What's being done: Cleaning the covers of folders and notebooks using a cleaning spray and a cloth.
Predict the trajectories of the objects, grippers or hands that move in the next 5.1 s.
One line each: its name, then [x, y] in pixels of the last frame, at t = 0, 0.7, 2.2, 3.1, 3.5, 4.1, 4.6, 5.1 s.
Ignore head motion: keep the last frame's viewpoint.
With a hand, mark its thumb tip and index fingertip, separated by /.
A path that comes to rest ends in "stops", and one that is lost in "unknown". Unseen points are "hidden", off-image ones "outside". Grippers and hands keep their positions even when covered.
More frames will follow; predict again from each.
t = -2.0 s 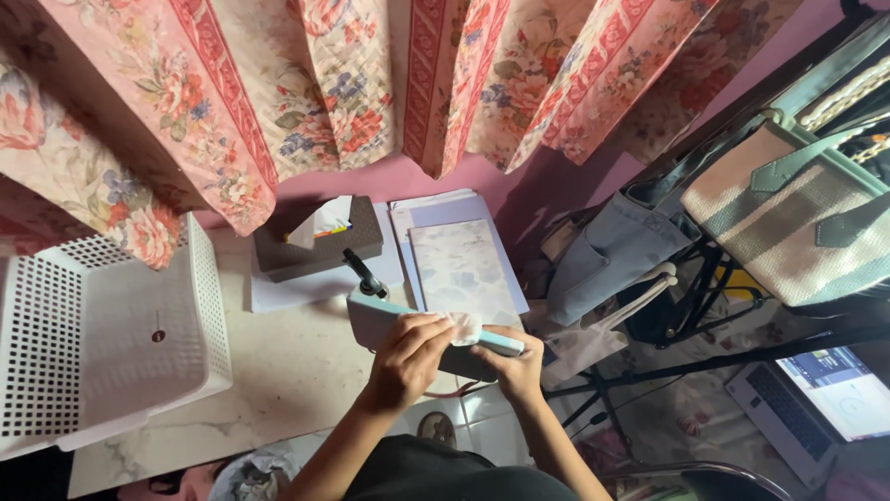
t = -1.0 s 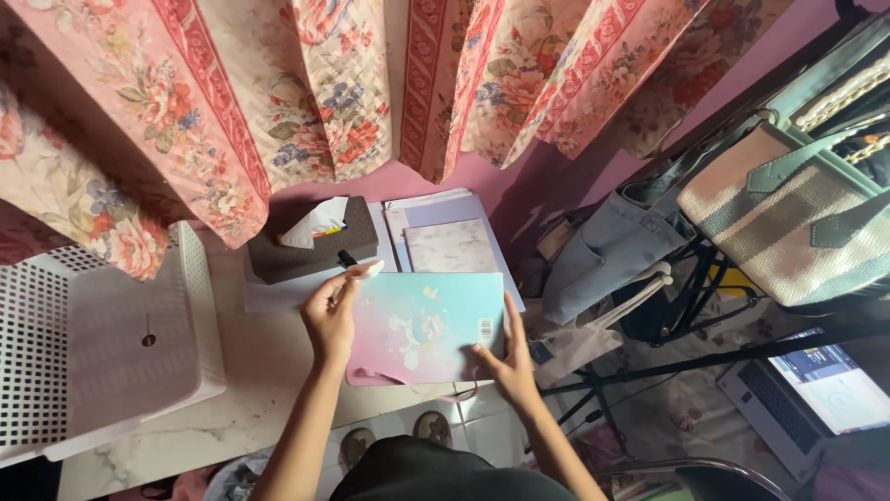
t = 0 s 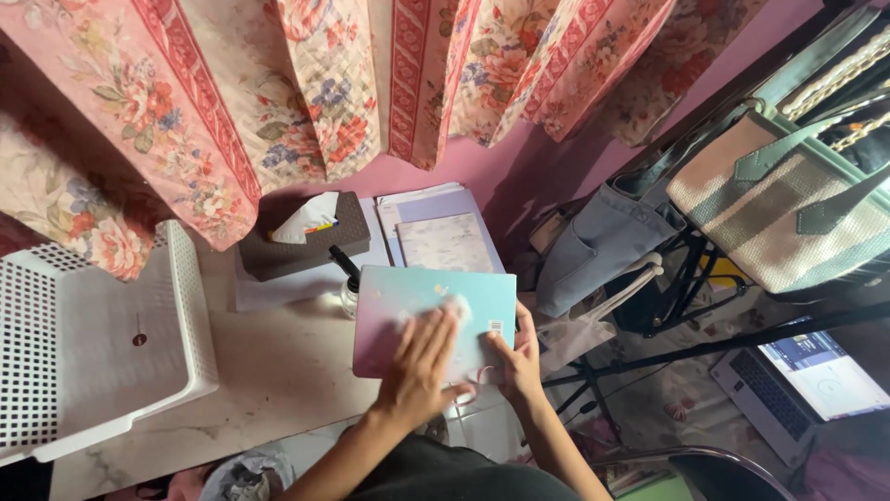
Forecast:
pink and blue notebook: [434, 326] [446, 318] [412, 343] [436, 338] [386, 374] [354, 367] [349, 352] [367, 349]
crumpled white wiping tissue: [455, 308] [409, 284] [470, 299] [385, 311] [327, 355] [294, 355] [283, 339] [307, 325]
clear spray bottle with black trigger: [352, 283] [352, 283] [352, 283] [352, 283] [352, 283] [317, 280] [442, 254] [447, 356]
left hand: [473, 392]/[456, 320] [446, 375]/[417, 290] [479, 370]/[476, 303] [379, 341]/[380, 321] [328, 377]/[326, 369] [297, 372]/[290, 363] [282, 358]/[276, 350] [305, 343]/[298, 333]
right hand: [490, 333]/[504, 303] [498, 328]/[524, 294] [472, 349]/[484, 299] [496, 337]/[504, 287] [430, 369]/[437, 320] [332, 280]/[330, 251] [470, 248]/[497, 215] [456, 351]/[448, 339]

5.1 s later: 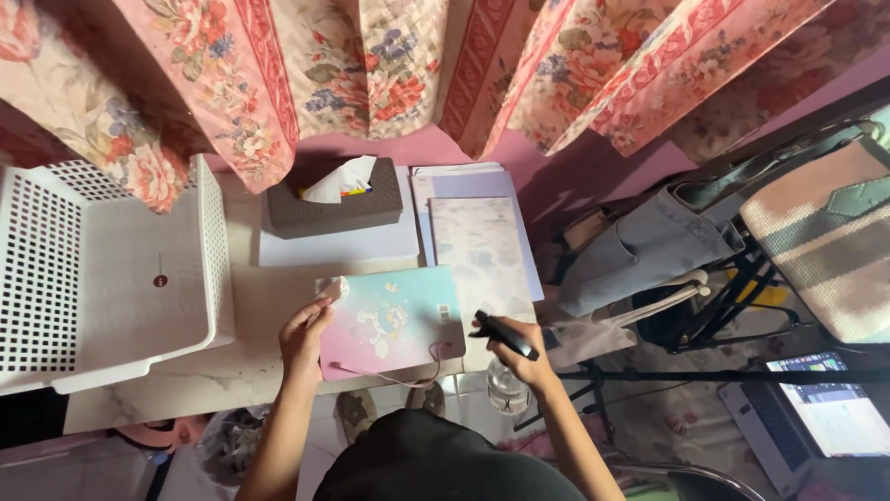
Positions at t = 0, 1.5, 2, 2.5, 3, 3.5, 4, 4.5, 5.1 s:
pink and blue notebook: [391, 323] [368, 338] [292, 403] [306, 383] [400, 332] [442, 335] [441, 337] [438, 343] [440, 344]
crumpled white wiping tissue: [335, 289] [304, 311] [207, 413] [225, 386] [342, 291] [514, 314] [509, 312] [517, 325] [507, 298]
clear spray bottle with black trigger: [508, 366] [479, 308] [321, 289] [304, 297] stops
left hand: [331, 306]/[325, 295] [303, 332]/[295, 321] [214, 439]/[208, 428] [229, 412]/[226, 399] [335, 313]/[334, 296] [499, 313]/[507, 307] [495, 318]/[512, 319] [506, 338]/[510, 341] [500, 310]/[501, 313]
right hand: [484, 344]/[478, 330] [472, 288]/[471, 273] [309, 282]/[317, 273] [352, 270]/[336, 260] [435, 353]/[444, 325] [478, 364]/[493, 340] [478, 366]/[494, 340] stops

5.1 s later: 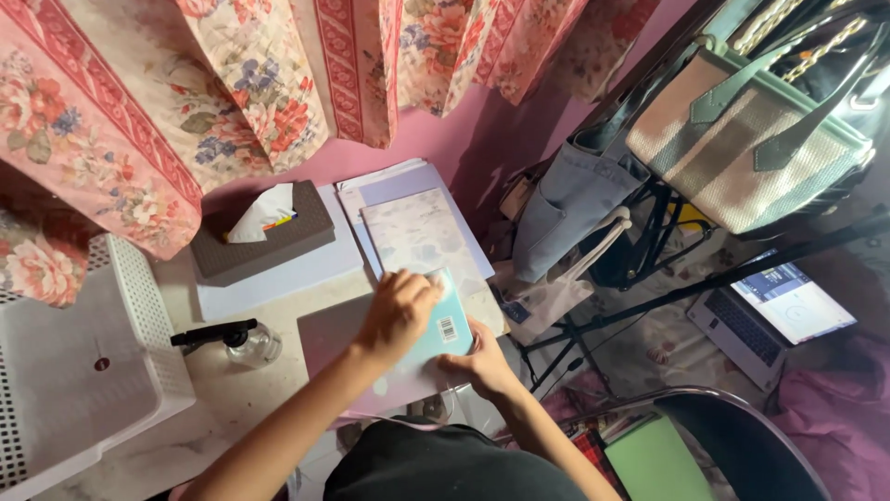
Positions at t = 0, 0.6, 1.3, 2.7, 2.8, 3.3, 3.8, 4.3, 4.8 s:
pink and blue notebook: [387, 345] [382, 339] [377, 322] [382, 325] [386, 320] [393, 318] [446, 290] [449, 263] [449, 240]
crumpled white wiping tissue: [438, 283] [443, 296] [449, 287] [462, 303] [467, 301] [465, 286] [388, 239] [432, 262] [463, 287]
left hand: [435, 295]/[436, 298] [440, 306]/[441, 308] [451, 297]/[446, 299] [441, 327]/[465, 309] [427, 330]/[464, 312] [470, 339]/[468, 299] [400, 274]/[393, 242] [447, 320]/[425, 270] [466, 343]/[460, 287]
right hand: [432, 360]/[440, 329] [432, 352]/[441, 324] [427, 340]/[435, 313] [436, 341]/[439, 307] [438, 335]/[440, 307] [440, 329]/[451, 295] [472, 315]/[494, 299] [498, 293]/[497, 285] [489, 284]/[491, 273]

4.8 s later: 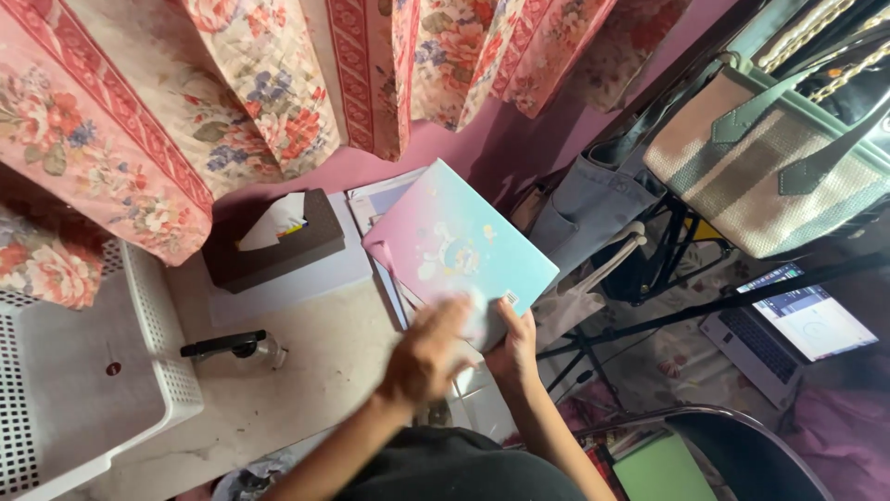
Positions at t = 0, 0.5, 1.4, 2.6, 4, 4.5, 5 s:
pink and blue notebook: [459, 255] [455, 264] [460, 279] [440, 296] [461, 305] [484, 288] [464, 270]
crumpled white wiping tissue: [473, 305] [469, 318] [453, 283] [498, 305] [410, 220] [422, 286] [478, 315]
left hand: [475, 362]/[469, 305] [470, 372]/[472, 317] [480, 357]/[455, 297] [511, 396]/[504, 316] [434, 287]/[411, 224] [456, 383]/[429, 295] [481, 396]/[479, 321]
right hand: [499, 300]/[500, 288] [493, 306]/[494, 299] [504, 307]/[507, 303] [496, 313]/[496, 314] [510, 322]/[522, 311] [529, 308]/[540, 302] [508, 308]/[517, 290]

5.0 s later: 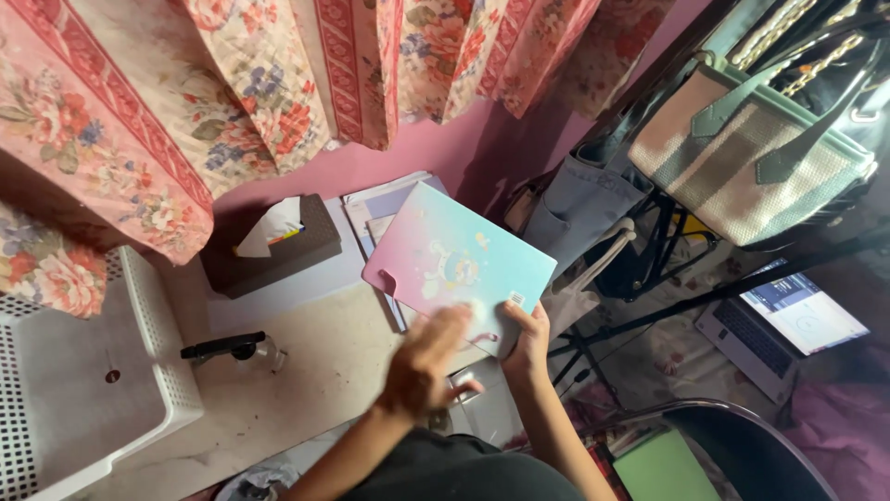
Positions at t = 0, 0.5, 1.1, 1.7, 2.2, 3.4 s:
pink and blue notebook: [459, 270] [439, 279] [433, 297] [432, 295] [441, 290] [414, 318]
crumpled white wiping tissue: [473, 312] [483, 316] [483, 344] [482, 354] [470, 348] [503, 365]
left hand: [477, 391]/[474, 318] [493, 399]/[486, 328] [475, 425]/[483, 350] [461, 426]/[479, 365] [455, 404]/[468, 354] [490, 433]/[508, 377]
right hand: [503, 306]/[511, 288] [497, 295]/[484, 298] [502, 301]/[480, 301] [502, 300]/[477, 298] [506, 298]/[483, 296] [489, 305]/[477, 308]

